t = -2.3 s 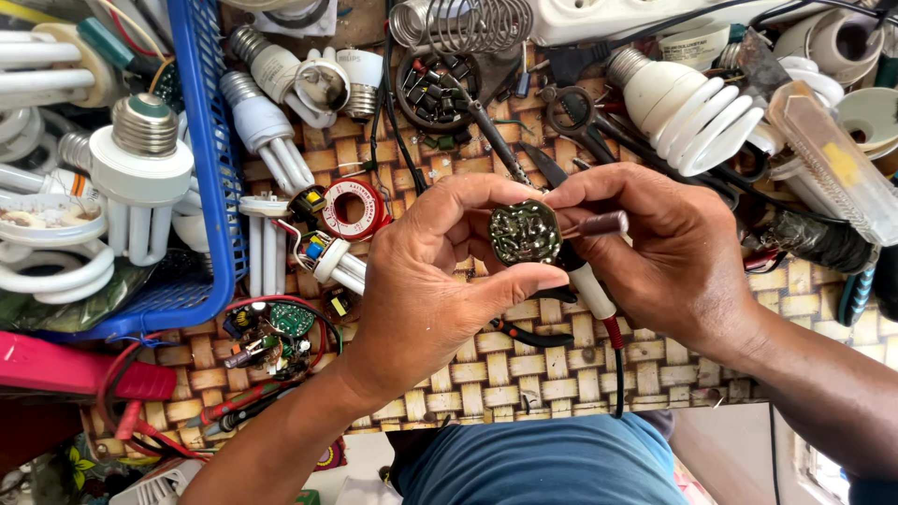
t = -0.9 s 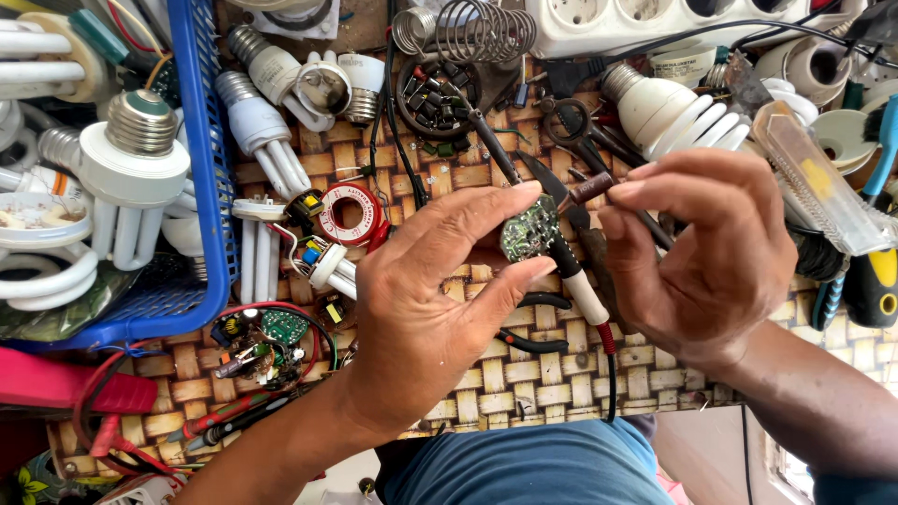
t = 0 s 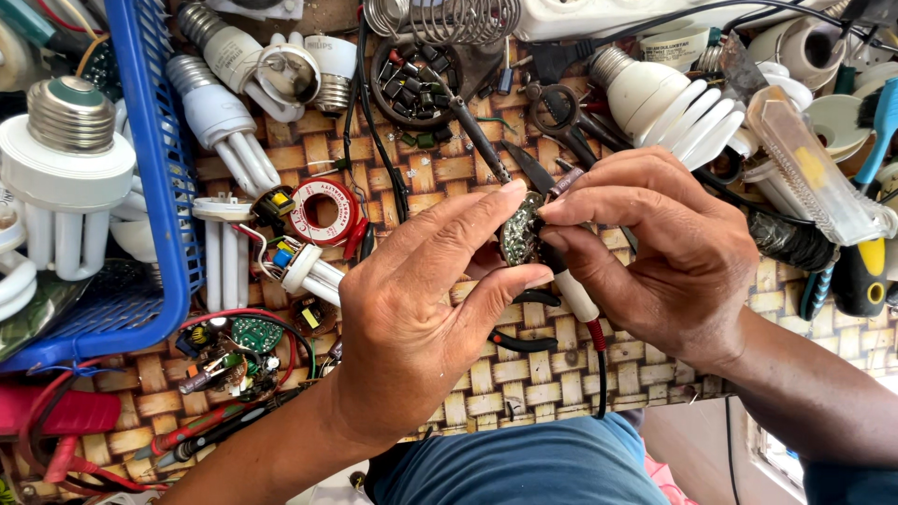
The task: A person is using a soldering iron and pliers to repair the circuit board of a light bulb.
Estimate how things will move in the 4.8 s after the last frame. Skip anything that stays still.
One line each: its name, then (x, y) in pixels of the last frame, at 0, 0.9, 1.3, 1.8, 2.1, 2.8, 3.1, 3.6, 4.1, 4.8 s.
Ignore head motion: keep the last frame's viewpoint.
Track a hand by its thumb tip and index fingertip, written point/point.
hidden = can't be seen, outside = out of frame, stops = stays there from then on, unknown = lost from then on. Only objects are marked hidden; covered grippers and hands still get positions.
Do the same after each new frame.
round green circuit board with capacitor: (521, 231) (516, 223) (517, 232) (525, 229) (475, 192) (465, 204) (452, 200) (476, 210) (477, 227) (479, 246)
knife with wooden handle: (533, 171) (533, 171) (533, 171) (533, 171) (533, 171) (590, 216) (699, 200) (793, 171) (764, 283) (658, 301)
left hand: (543, 276)/(510, 190) (517, 246)/(527, 176) (515, 252)/(533, 185) (535, 265)/(537, 191) (484, 226)/(479, 152) (467, 229)/(479, 158) (453, 224)/(468, 152) (476, 233)/(496, 167) (473, 238)/(514, 190) (460, 257)/(531, 210)
right hand: (556, 226)/(552, 214) (560, 230)/(542, 211) (577, 258)/(538, 222) (558, 234)/(559, 218) (594, 191)/(607, 179) (602, 269)/(563, 237) (695, 212)/(670, 219) (892, 211)/(813, 191) (709, 248)/(706, 191) (538, 273)/(534, 251)

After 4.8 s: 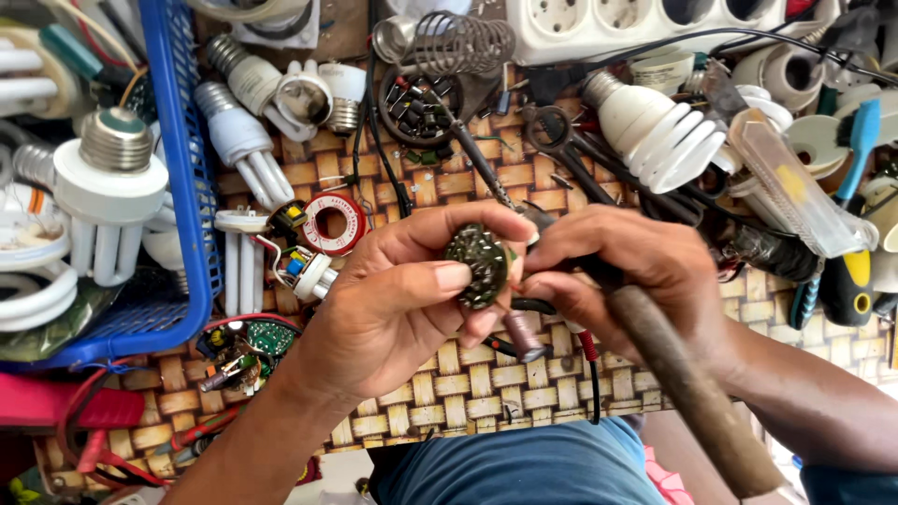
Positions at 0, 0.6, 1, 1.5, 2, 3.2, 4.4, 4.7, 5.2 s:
round green circuit board with capacitor: (477, 265) (506, 272) (521, 271) (506, 264) (508, 256) (513, 263) (509, 258) (513, 266) (511, 281)
knife with wooden handle: (638, 316) (651, 281) (646, 325) (672, 312) (762, 336) (685, 369) (699, 366) (823, 312) (718, 324)
left hand: (459, 275)/(525, 231) (499, 287)/(540, 234) (514, 307)/(543, 232) (507, 292)/(533, 228) (524, 302)/(503, 225) (531, 314)/(505, 233) (527, 302)/(509, 224) (514, 285)/(542, 226) (507, 291)/(545, 246)
right hand: (532, 289)/(529, 268) (536, 290)/(537, 291) (545, 306)/(547, 276) (599, 239)/(602, 238) (664, 294)/(651, 266) (594, 311)/(585, 290) (598, 313)/(586, 282) (702, 271)/(700, 258) (601, 313)/(599, 300)

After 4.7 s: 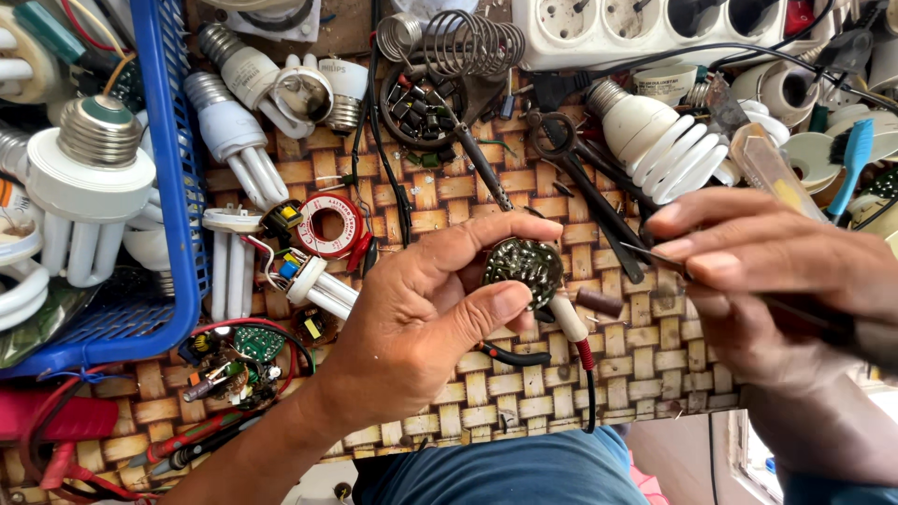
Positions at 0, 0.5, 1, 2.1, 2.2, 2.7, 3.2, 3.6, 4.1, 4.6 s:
round green circuit board with capacitor: (522, 274) (520, 289) (517, 290) (505, 284) (502, 283) (494, 274) (494, 271) (492, 269) stops
knife with wooden handle: (842, 328) (744, 339) (736, 328) (715, 301) (712, 304) (698, 317) (690, 319) (685, 317) (680, 324) (668, 329)
left hand: (525, 293)/(552, 233) (517, 299)/(554, 254) (519, 303)/(560, 265) (511, 293)/(546, 263) (505, 292)/(540, 263) (497, 279)/(529, 255) (496, 277)/(528, 255) (493, 275)/(524, 252) stops
right hand: (710, 283)/(709, 269) (611, 324)/(606, 310) (613, 312)/(604, 302) (589, 285)/(581, 289) (583, 289)/(574, 289) (584, 295)/(571, 287) (577, 290)/(571, 284) (576, 289)/(565, 285) (575, 295)/(561, 288) (560, 294)/(548, 289)

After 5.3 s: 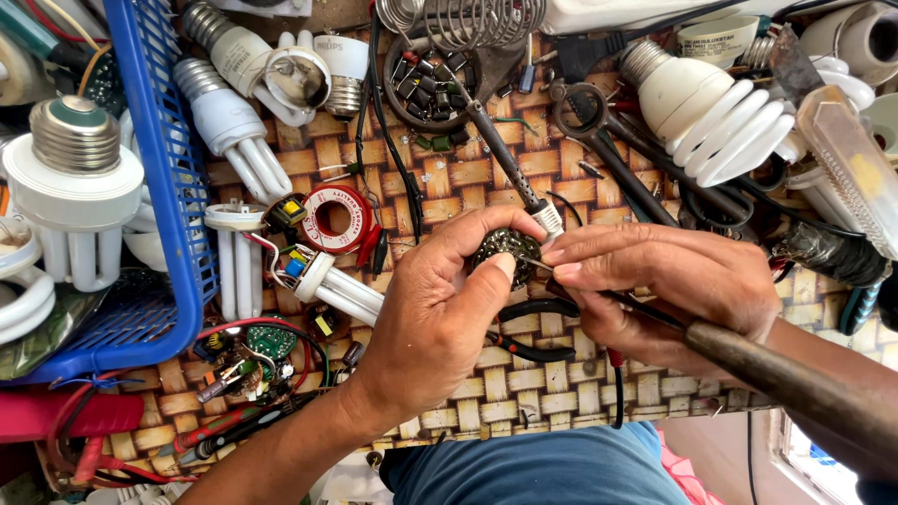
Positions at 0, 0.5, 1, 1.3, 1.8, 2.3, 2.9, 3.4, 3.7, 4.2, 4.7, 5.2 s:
round green circuit board with capacitor: (505, 258) (510, 269) (507, 274) (509, 277) (509, 279) (513, 280) (516, 279) (519, 285) (516, 282) (521, 284) (526, 287) (531, 300)
knife with wooden handle: (697, 337) (709, 350) (753, 295) (731, 310) (730, 307) (735, 306) (778, 290) (728, 375) (698, 392) (694, 388) (706, 354) (688, 281)
left hand: (507, 260)/(543, 243) (512, 277)/(545, 249) (509, 288)/(544, 254) (510, 291)/(546, 257) (511, 292)/(545, 261) (513, 293)/(546, 265) (519, 292)/(554, 257) (523, 298)/(545, 266) (521, 299)/(540, 263) (523, 299)/(544, 261) (531, 300)/(548, 272) (538, 311)/(565, 297)
right hand: (565, 289)/(563, 280) (573, 294)/(574, 292) (613, 271)/(599, 263) (601, 287)/(579, 278) (594, 282)/(578, 275) (601, 287)/(589, 279) (646, 291)/(600, 274) (653, 353)/(593, 314) (616, 340)/(577, 316) (627, 337)/(573, 321) (643, 355)/(584, 313) (600, 294)/(599, 286)

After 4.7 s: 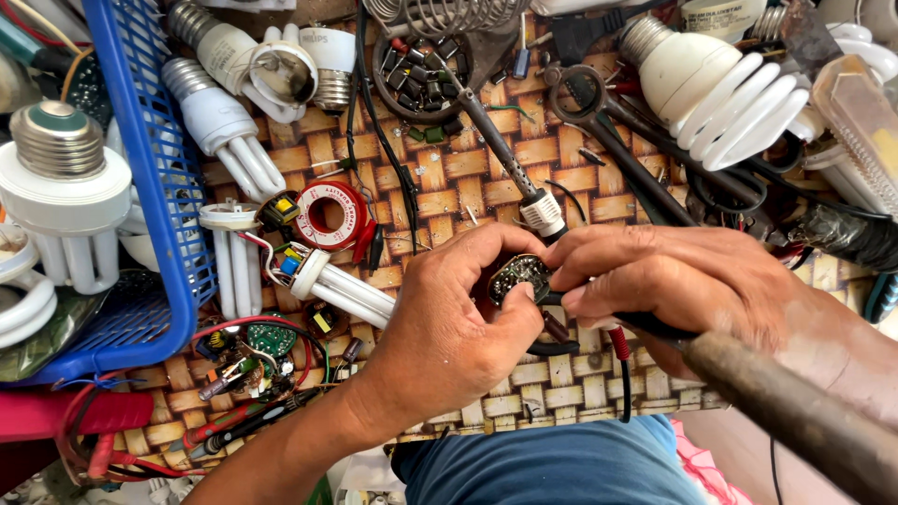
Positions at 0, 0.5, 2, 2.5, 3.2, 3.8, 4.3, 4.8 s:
round green circuit board with capacitor: (519, 281) (527, 294) (519, 287) (515, 282) (519, 287) (509, 275) (512, 269) (511, 264)
knife with wooden handle: (702, 349) (686, 271) (665, 305) (666, 316) (650, 318) (738, 266) (735, 198) (710, 190)
left hand: (524, 293)/(543, 265) (534, 305)/(562, 290) (527, 299)/(547, 282) (524, 295)/(546, 275) (525, 298)/(546, 280) (508, 279)/(538, 254) (520, 273)/(536, 246) (514, 271)/(533, 236)
right hand: (634, 351)/(577, 306) (594, 287)/(594, 278) (636, 315)/(577, 295) (650, 337)/(574, 290) (638, 340)/(567, 300) (607, 281)/(612, 257) (594, 242)/(602, 220) (579, 233)/(589, 217)

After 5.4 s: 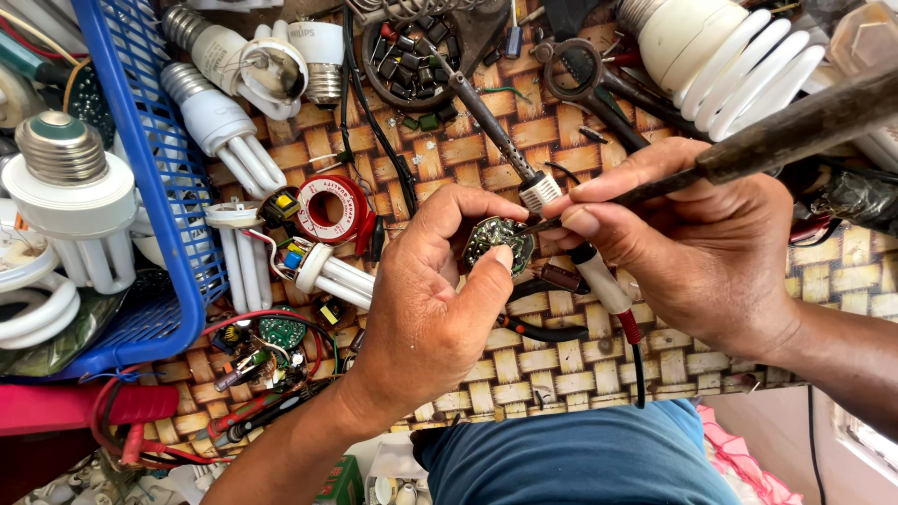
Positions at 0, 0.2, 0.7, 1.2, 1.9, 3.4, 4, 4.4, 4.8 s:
knife with wooden handle: (710, 167) (707, 160) (717, 193) (712, 176) (715, 170) (703, 158) (704, 157) (703, 153) (714, 152)
left hand: (499, 251)/(520, 217) (501, 252)/(519, 213) (498, 249)/(515, 215) (497, 249)/(514, 213) (502, 251)/(522, 218) (507, 255)/(530, 225) (508, 258)/(533, 228) stops
right hand: (575, 217)/(582, 199) (569, 212)/(579, 199) (572, 226)/(588, 198) (576, 218)/(584, 200) (578, 222)/(587, 200) (585, 217)/(579, 214) (587, 219)/(589, 218) (599, 224)/(598, 210) (605, 232)/(605, 213)

